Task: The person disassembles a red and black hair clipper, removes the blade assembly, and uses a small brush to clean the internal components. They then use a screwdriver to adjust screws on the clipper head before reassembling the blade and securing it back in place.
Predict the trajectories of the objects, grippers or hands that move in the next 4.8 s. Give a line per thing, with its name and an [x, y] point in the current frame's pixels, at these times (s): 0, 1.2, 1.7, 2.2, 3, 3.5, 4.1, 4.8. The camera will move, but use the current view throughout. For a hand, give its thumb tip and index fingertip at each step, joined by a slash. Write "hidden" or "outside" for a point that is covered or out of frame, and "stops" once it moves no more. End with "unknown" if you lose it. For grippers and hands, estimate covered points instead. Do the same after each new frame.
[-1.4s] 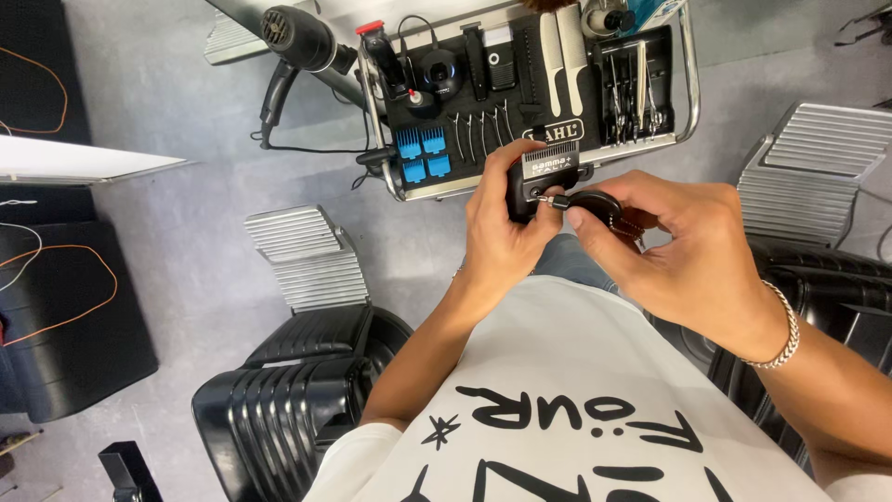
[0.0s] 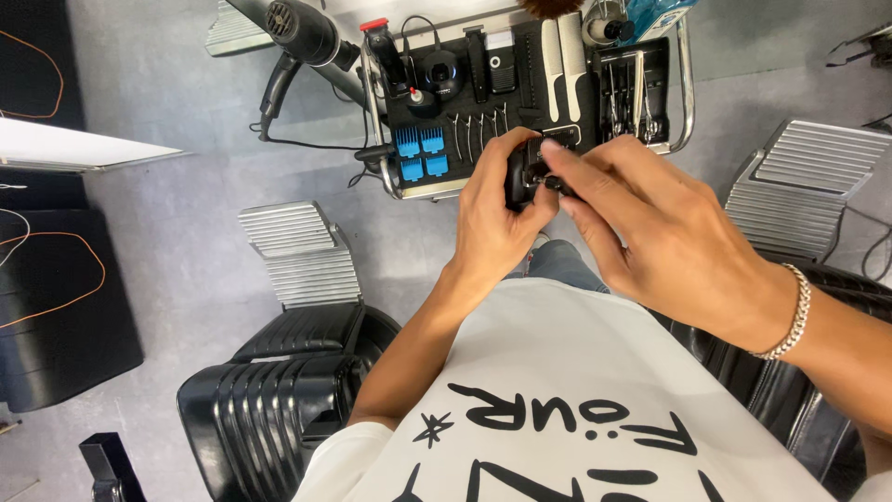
red and black hair clipper: [525, 176] [530, 176] [528, 178] [531, 179] [532, 171] [511, 167] [526, 184] [524, 194]
small black-handled screwdriver: [560, 183] [567, 196] [566, 188] [621, 171] [638, 175] hidden hidden hidden
black outer clipper blade with lettering: [553, 151] [557, 154] [555, 149] [557, 154] [556, 151] [493, 121] [521, 141] [565, 125]
left hand: [547, 184]/[529, 133] [557, 185]/[535, 134] [552, 182]/[532, 135] [559, 178]/[536, 136] [555, 174]/[533, 135] [501, 123]/[509, 119] [530, 150]/[527, 135] [538, 156]/[536, 141]
right hand: [570, 212]/[555, 151] [579, 209]/[564, 180] [568, 210]/[553, 165] [605, 181]/[604, 161] [583, 174]/[596, 167] [634, 90]/[636, 103] [574, 119]/[563, 115] [568, 111]/[563, 110]

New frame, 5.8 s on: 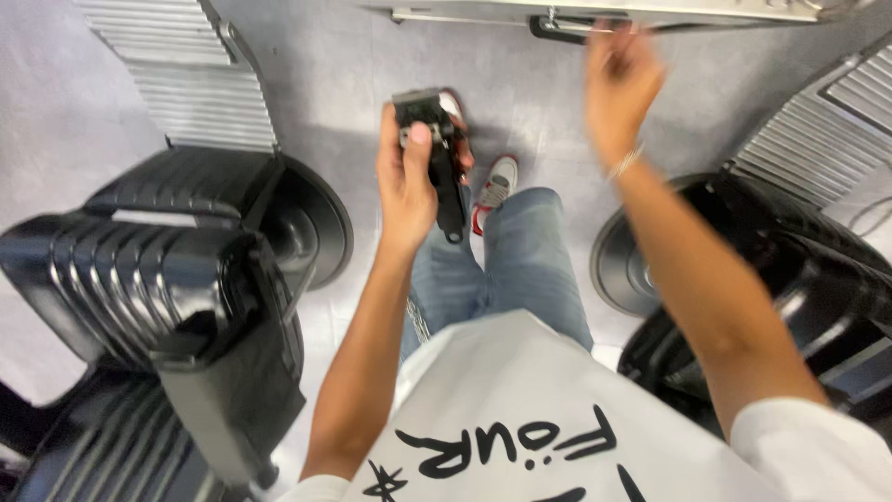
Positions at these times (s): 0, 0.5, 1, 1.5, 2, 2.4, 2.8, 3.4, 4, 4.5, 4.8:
red and black hair clipper: [440, 165] [453, 165] [464, 221] [460, 220] [466, 231] [478, 241] [516, 277] [551, 350] [687, 449] [787, 431] [790, 406]
small dark inner cutting blade: [417, 106] [435, 138] [457, 197] [452, 194] [460, 207] [468, 207] [510, 218] [568, 258] [776, 376] outside outside
left hand: [418, 126]/[435, 116] [439, 147]/[448, 131] [458, 202]/[465, 192] [456, 200]/[460, 193] [463, 211]/[465, 203] [473, 213]/[479, 205] [517, 230]/[525, 219] [571, 293]/[581, 263] [764, 456]/[797, 334] [885, 464]/outside [873, 444]/[891, 295]

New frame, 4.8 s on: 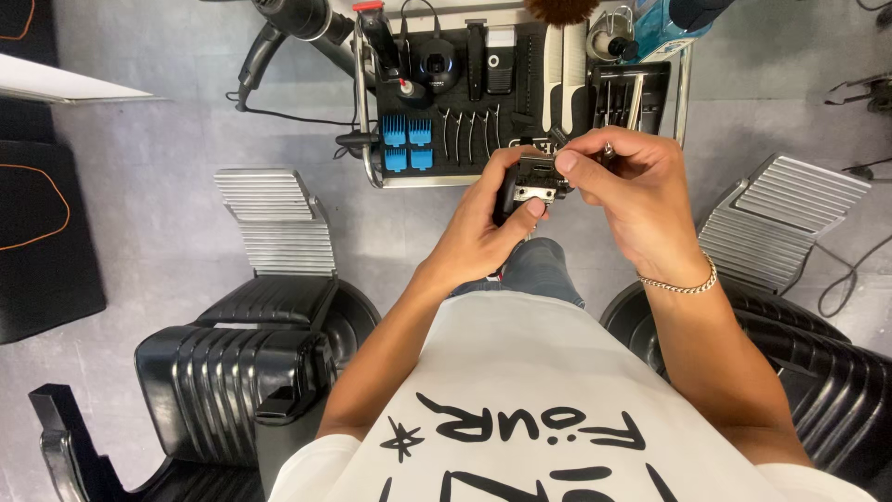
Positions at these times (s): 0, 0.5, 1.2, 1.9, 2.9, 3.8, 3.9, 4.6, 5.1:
red and black hair clipper: [524, 201] [523, 208] [529, 186] [529, 181] [515, 183] [455, 195] [456, 194] [459, 202] [464, 206]
small black-handled screwdriver: [609, 153] [609, 150] [598, 175] [590, 174] [642, 149] hidden hidden hidden hidden
black outer clipper blade with lettering: [556, 137] [556, 137] [556, 137] [556, 137] [556, 137] [556, 137] [556, 137] [557, 99] [572, 98]
small dark inner cutting blade: [538, 170] [536, 165] [539, 161] [537, 155] [589, 125] [545, 122] stops
small black cleaning brush: [490, 130] [490, 130] [490, 130] [490, 130] [490, 130] [490, 130] [490, 130] [490, 130] [533, 133]
left hand: [544, 201]/[540, 154] [502, 176]/[542, 150] [512, 174]/[541, 146] [508, 171]/[537, 143] [486, 150]/[524, 126] [427, 163]/[461, 153] [428, 163]/[463, 154] [434, 168]/[470, 162] [437, 174]/[477, 165]
right hand: [563, 158]/[564, 153] [564, 153]/[560, 148] [529, 181]/[568, 146] [521, 176]/[560, 141] [576, 143]/[604, 112] [522, 87]/[555, 90] [522, 86]/[558, 91] [532, 58]/[532, 36] [505, 103]/[523, 95]

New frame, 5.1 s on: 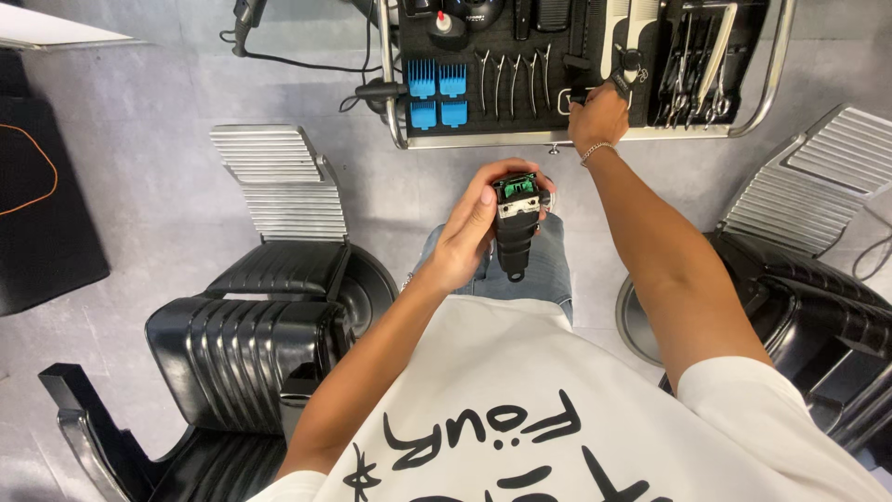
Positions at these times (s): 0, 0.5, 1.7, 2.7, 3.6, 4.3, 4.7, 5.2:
red and black hair clipper: [517, 223] [543, 257] [578, 297] stops
small black cleaning brush: [578, 98] [634, 181] [619, 311] [619, 287] hidden [617, 280] [629, 285] [615, 292]
left hand: [486, 187]/[532, 170] [544, 253]/[557, 200] [596, 311]/[590, 262] [604, 310]/[596, 263] [602, 306]/[594, 261] [599, 302]/[597, 258] [598, 301]/[598, 258] [602, 307]/[602, 264]
right hand: [558, 75]/[583, 66] [627, 183]/[631, 172] [634, 327]/[645, 329] [630, 315]/[640, 307] [626, 316]/[634, 306] [631, 310]/[639, 303] [642, 313]/[651, 307] [640, 314]/[648, 310]

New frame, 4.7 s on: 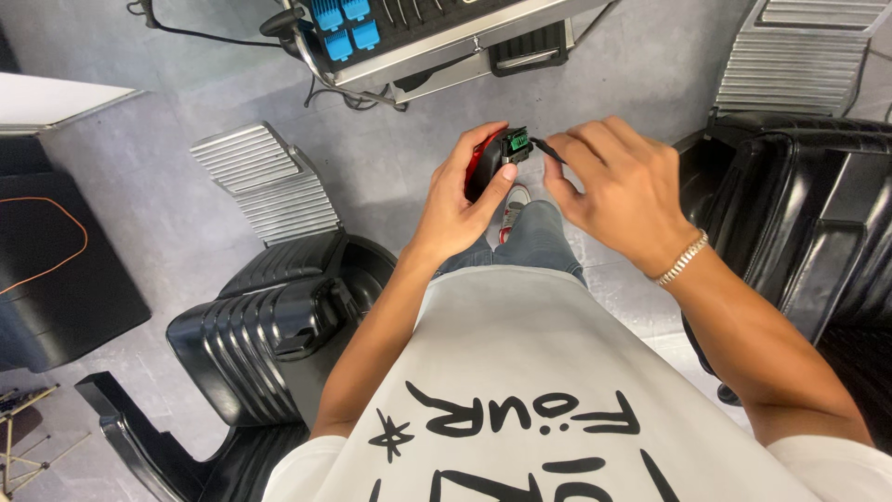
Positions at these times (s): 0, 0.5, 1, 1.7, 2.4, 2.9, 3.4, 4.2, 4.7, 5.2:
small black cleaning brush: [544, 146] [525, 153] [543, 138] [532, 150] [518, 167] [537, 153] [517, 162] [550, 129] [536, 142] [539, 142]
left hand: [513, 168]/[503, 126] [513, 168]/[502, 124] [509, 173]/[500, 128] [508, 174]/[499, 129] [499, 175]/[499, 130] [486, 164]/[495, 124] [487, 186]/[496, 117] [516, 180]/[501, 109] [519, 181]/[497, 113] [509, 177]/[490, 114]
right hand: [548, 160]/[549, 146] [538, 154]/[537, 142] [545, 149]/[543, 132] [535, 157]/[534, 143] [532, 167]/[529, 150] [537, 163]/[537, 149] [534, 174]/[530, 152] [567, 156]/[559, 125] [556, 165]/[546, 136] [555, 158]/[550, 133]

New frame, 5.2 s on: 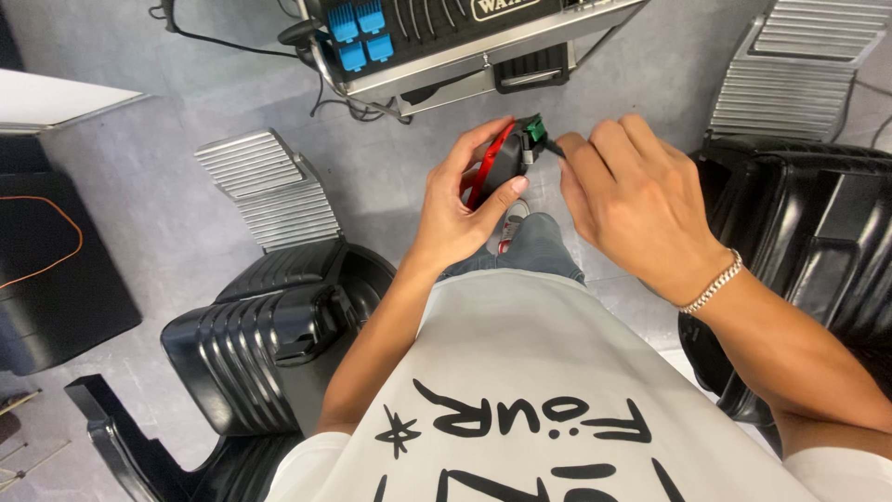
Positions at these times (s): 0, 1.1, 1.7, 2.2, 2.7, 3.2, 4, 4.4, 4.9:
red and black hair clipper: [503, 160] [496, 160] [494, 158] [497, 168] [494, 184] [489, 180] [482, 173] stops
small black cleaning brush: [553, 146] hidden hidden [539, 127] [536, 130] [534, 134] [518, 138] [521, 138] hidden
left hand: [521, 182]/[505, 120] [516, 183]/[502, 114] [509, 176]/[497, 113] [496, 170]/[496, 116] [483, 187]/[495, 132] [489, 193]/[491, 135] [493, 191]/[486, 128] stops
right hand: [568, 163]/[565, 138] [553, 161]/[537, 142] [554, 161]/[545, 143] [563, 145]/[558, 136] [559, 163]/[546, 147] [568, 144]/[553, 131] [568, 154]/[544, 139] [563, 153]/[540, 135] [564, 163]/[542, 152]

